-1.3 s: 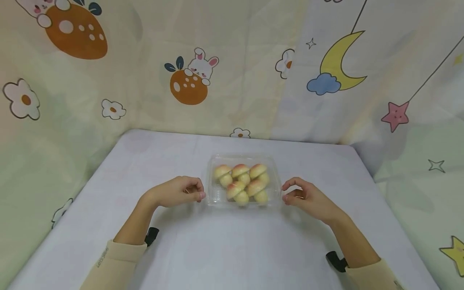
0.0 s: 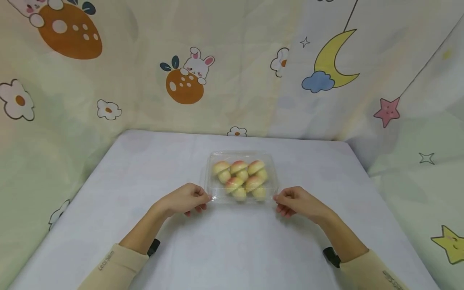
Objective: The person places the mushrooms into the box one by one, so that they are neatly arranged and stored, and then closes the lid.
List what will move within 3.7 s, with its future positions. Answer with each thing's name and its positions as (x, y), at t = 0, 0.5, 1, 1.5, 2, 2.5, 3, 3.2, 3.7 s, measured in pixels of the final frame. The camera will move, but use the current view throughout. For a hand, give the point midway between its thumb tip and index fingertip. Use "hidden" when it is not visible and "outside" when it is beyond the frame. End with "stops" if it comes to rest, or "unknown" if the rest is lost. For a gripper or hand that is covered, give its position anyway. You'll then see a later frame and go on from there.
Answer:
clear plastic box with hinged lid: (241, 177) (241, 173) (242, 170) (243, 170) (242, 171) (241, 165) stops
left hand: (209, 204) (211, 198) (213, 193) (213, 190) (213, 193) (214, 188) (212, 186) (212, 185) (207, 182)
right hand: (279, 204) (277, 201) (276, 196) (278, 195) (275, 197) (273, 188) (273, 187) (272, 187) (277, 186)

